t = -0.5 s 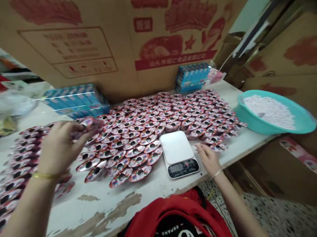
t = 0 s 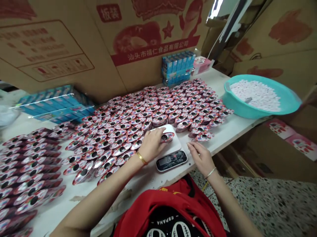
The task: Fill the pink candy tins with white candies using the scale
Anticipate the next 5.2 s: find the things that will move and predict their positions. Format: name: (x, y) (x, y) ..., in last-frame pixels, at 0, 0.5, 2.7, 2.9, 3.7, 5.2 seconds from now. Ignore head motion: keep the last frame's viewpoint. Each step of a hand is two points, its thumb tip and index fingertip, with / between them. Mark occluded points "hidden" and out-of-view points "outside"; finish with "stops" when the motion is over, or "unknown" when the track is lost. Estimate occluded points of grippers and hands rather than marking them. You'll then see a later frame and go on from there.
pink oval candy tin: hidden hidden hidden (49, 134) (166, 137) (164, 137)
left hand: (168, 141)/(166, 129) (137, 136)/(137, 131) (58, 140)/(60, 136) (47, 137)/(47, 137) (168, 139)/(165, 131) unknown
right hand: (189, 144)/(186, 145) (194, 143)/(192, 143) unknown

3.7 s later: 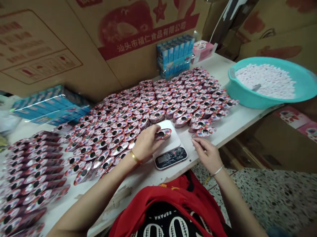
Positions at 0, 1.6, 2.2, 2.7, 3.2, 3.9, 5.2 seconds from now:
pink oval candy tin: (163, 134) (161, 135) (161, 135) (161, 135) (161, 135) (161, 135) (50, 132)
right hand: (194, 141)/(191, 141) (267, 55)/(267, 58) (246, 64)/(247, 67) (221, 72)/(222, 72) (161, 133)/(157, 135) (179, 126)/(179, 123) unknown

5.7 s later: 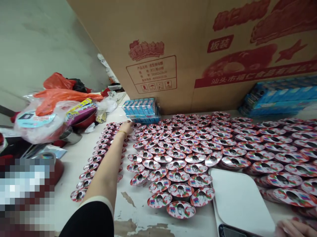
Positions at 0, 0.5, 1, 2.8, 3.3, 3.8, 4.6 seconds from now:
pink oval candy tin: hidden (130, 124) (250, 193) (246, 192) stops
left hand: (136, 126)/(135, 123) (139, 125)/(131, 122) (256, 204)/(254, 193) (253, 207)/(264, 184) unknown

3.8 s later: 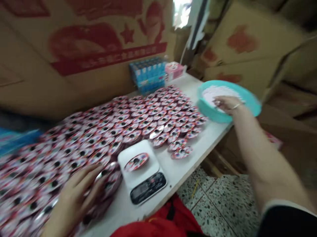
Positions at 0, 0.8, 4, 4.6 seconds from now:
pink oval candy tin: hidden hidden outside (142, 159)
left hand: (102, 185)/(106, 173) (86, 218)/(91, 203) outside (137, 172)/(134, 157)
right hand: (209, 96)/(209, 98) (135, 164)/(132, 166) unknown

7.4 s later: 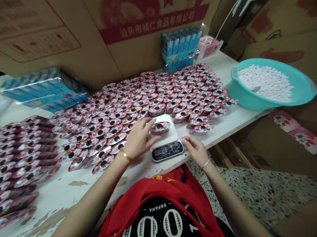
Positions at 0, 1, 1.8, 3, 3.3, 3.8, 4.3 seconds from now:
pink oval candy tin: (160, 128) (81, 173) hidden hidden hidden hidden hidden
pink oval candy tin: hidden hidden hidden (160, 147) (160, 147) (160, 147) (167, 145)
white digital scale: (164, 138) (165, 140) (164, 157) stops
left hand: (155, 134)/(154, 121) (64, 184)/(57, 176) unknown
right hand: (182, 138)/(181, 138) (177, 145)/(179, 142) (181, 178)/(178, 163) (203, 171)/(198, 164) (221, 146)/(215, 140) (193, 143)/(187, 143) (187, 143)/(180, 141)

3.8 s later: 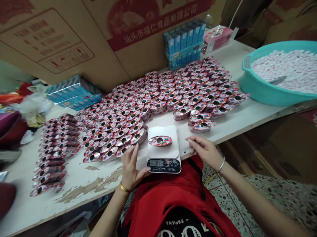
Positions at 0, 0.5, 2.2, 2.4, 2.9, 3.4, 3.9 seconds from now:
pink oval candy tin: (160, 141) (168, 142) hidden hidden hidden hidden hidden
left hand: (152, 166)/(140, 145) (168, 155)/(167, 134) (60, 163)/(60, 157) (57, 161)/(59, 159) (148, 143)/(150, 133) (138, 144)/(138, 131) (135, 147)/(136, 137)

